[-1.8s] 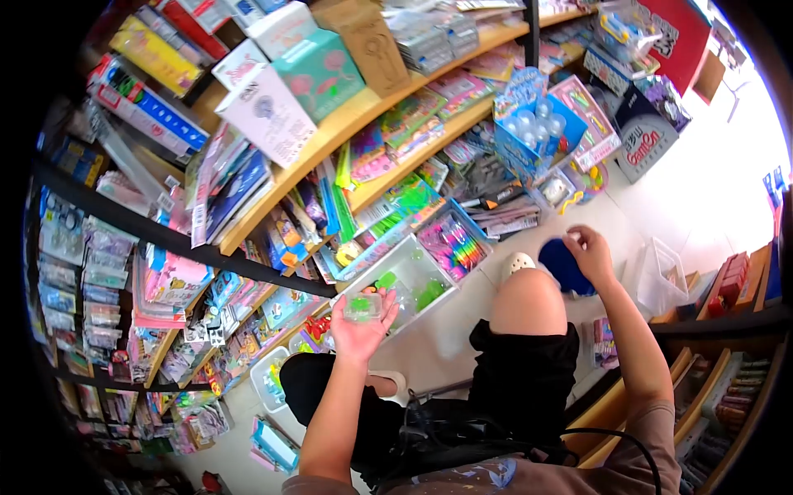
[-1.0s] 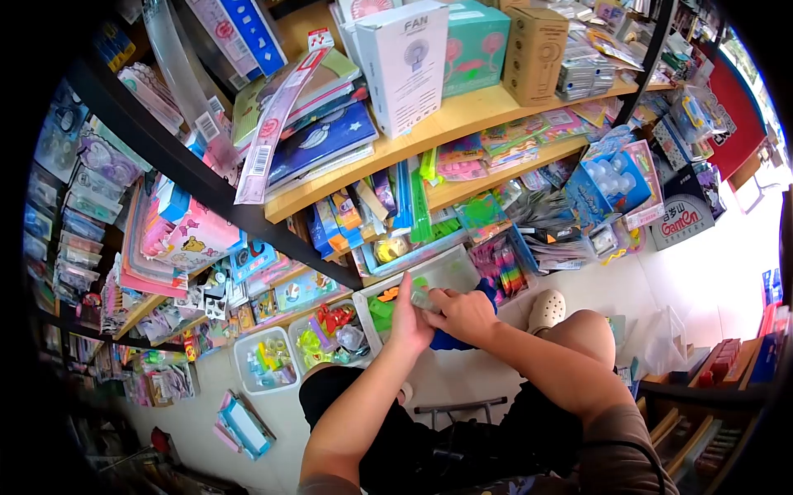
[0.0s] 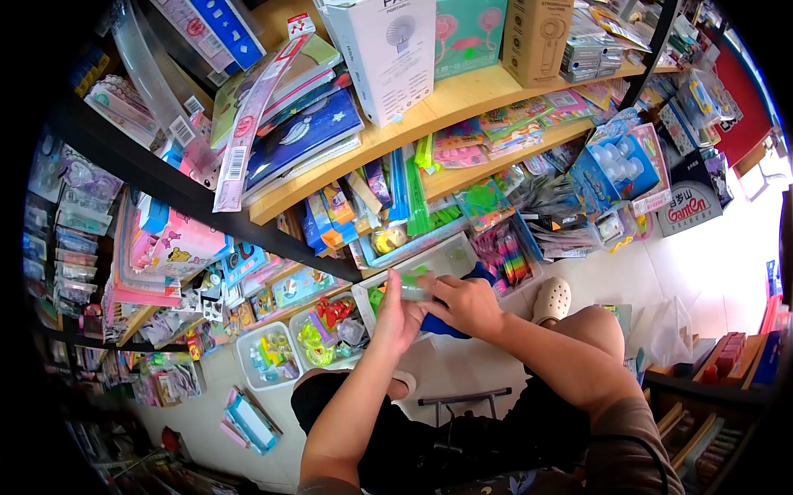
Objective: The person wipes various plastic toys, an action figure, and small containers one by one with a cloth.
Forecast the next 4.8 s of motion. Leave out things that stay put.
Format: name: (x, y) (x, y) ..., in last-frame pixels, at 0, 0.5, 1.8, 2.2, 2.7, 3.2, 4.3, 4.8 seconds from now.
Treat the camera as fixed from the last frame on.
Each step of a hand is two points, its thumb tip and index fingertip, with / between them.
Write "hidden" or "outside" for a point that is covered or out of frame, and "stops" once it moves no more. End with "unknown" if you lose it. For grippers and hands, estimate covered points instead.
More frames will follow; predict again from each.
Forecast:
blue cleaning cloth: (454, 312) (461, 260) (477, 311) (477, 317) (474, 327) (472, 328) (474, 329) (503, 312)
small clear box with green toy: (413, 288) (401, 278) (456, 286) (466, 292) (459, 279) (451, 283) (456, 275) (456, 294)
left hand: (393, 271)/(415, 270) (392, 273)/(396, 255) (462, 295)/(446, 281) (466, 284)/(450, 276) (426, 265)/(445, 275) (439, 274)/(441, 280) (454, 284)/(455, 281) (449, 310)/(444, 295)
right hand: (425, 307)/(424, 280) (472, 228)/(473, 223) (471, 274)/(471, 270) (490, 259)/(457, 280) (471, 277)/(459, 288) (471, 273)/(451, 296) (463, 288)/(455, 291) (468, 312)/(474, 274)

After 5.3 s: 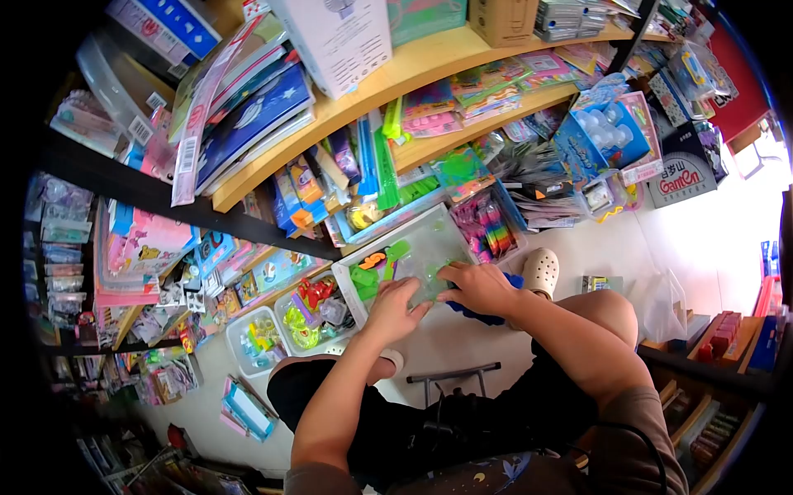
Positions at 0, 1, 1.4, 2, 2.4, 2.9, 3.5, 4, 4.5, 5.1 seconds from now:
blue cleaning cloth: (486, 303) (472, 314) (476, 331) (491, 326) (477, 300) (456, 302) (457, 336) (430, 329) (403, 311) (423, 333)
small clear box with green toy: (431, 285) (314, 339) (310, 338) (310, 338) (310, 338) (310, 338) (310, 338) (310, 338) (310, 338) hidden
small clear box with green toy: hidden (373, 305) (373, 305) (393, 297) (398, 284) (412, 296) (435, 315) (385, 318) (391, 331) (311, 350)
left hand: (426, 307)/(417, 294) (309, 347)/(316, 349) (365, 310)/(353, 304) (399, 303)/(392, 293) (398, 290)/(394, 282) (438, 308)/(450, 297) (423, 303)/(416, 292) (373, 316)/(370, 314) (384, 327)/(392, 320) (300, 352)/(309, 354)
right hand: (442, 300)/(444, 278) (444, 319)/(447, 294) (452, 342)/(454, 317) (472, 343)/(476, 317) (465, 291)/(476, 272) (450, 308)/(452, 290) (440, 289)/(431, 294) (404, 297)/(420, 297) (411, 321)/(406, 305) (418, 325)/(419, 309)

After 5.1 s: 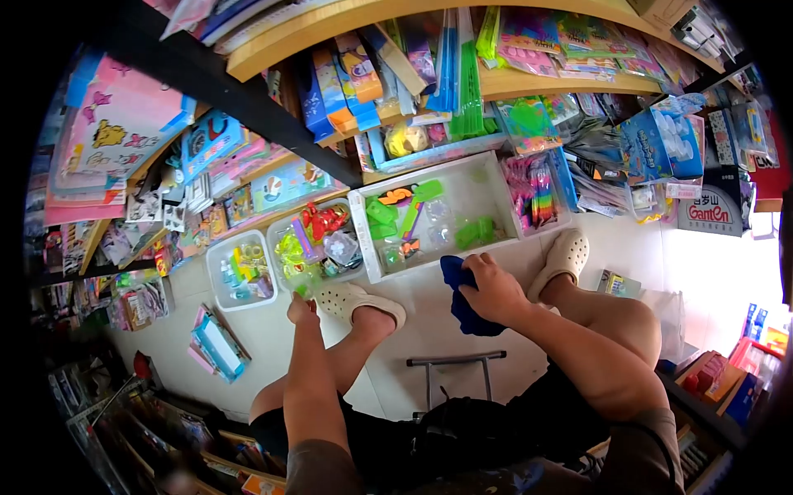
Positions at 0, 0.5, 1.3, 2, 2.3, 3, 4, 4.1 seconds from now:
blue cleaning cloth: (468, 299) (488, 294) (500, 260) (517, 292) (502, 318) (485, 320) (530, 300) (534, 298)
small clear box with green toy: (392, 256) (394, 242) (477, 272) (506, 286) (486, 287) (304, 279) (390, 233) (390, 233)
left hand: (290, 291)/(300, 294) (399, 254)/(402, 242) (471, 252)/(478, 242) (476, 267)/(475, 254) (449, 266)/(461, 267) (284, 281)/(295, 288) (435, 245)/(431, 229) (436, 245)/(436, 229)
right hand: (465, 288)/(468, 268) (495, 297)/(498, 275) (498, 276)/(508, 252) (519, 248)/(499, 252) (481, 293)/(477, 278) (473, 317)/(482, 304) (525, 327)/(530, 309) (528, 325)/(534, 308)

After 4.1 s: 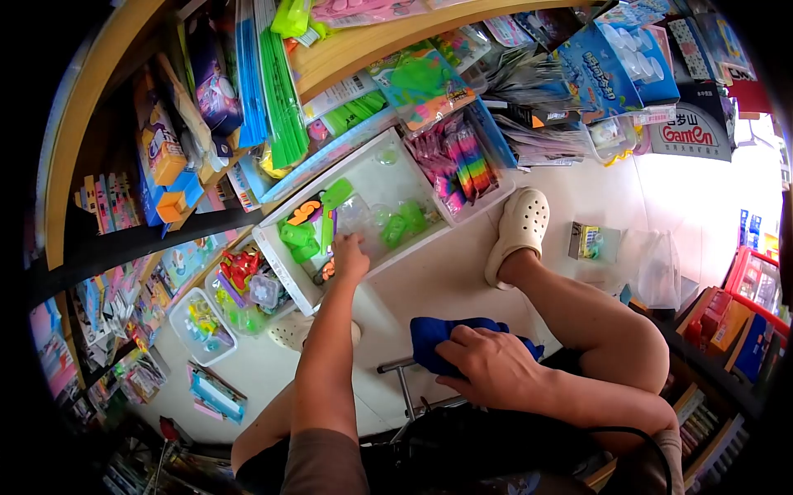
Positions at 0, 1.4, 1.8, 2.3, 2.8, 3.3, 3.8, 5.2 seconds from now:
blue cleaning cloth: (452, 344) (405, 339) (345, 344) (397, 343) (331, 378) (387, 389) (368, 397) (348, 379)
small clear box with lilac toy: (361, 240) (304, 430) (326, 376) (304, 414) (311, 398) (296, 414) (301, 392) (279, 369)
left hand: (361, 254)/(356, 236) (230, 404)/(257, 361) (277, 343)/(307, 307) (233, 377)/(285, 331) (273, 354)/(291, 307) (225, 381)/(267, 338) (292, 361)/(294, 333) (272, 352)/(273, 346)
right hand: (448, 381)/(453, 359) (386, 300)/(403, 271) (351, 354)/(349, 337) (400, 304)/(405, 274) (340, 388)/(318, 352) (351, 363)/(347, 343) (335, 368)/(326, 338) (335, 371)/(335, 330)

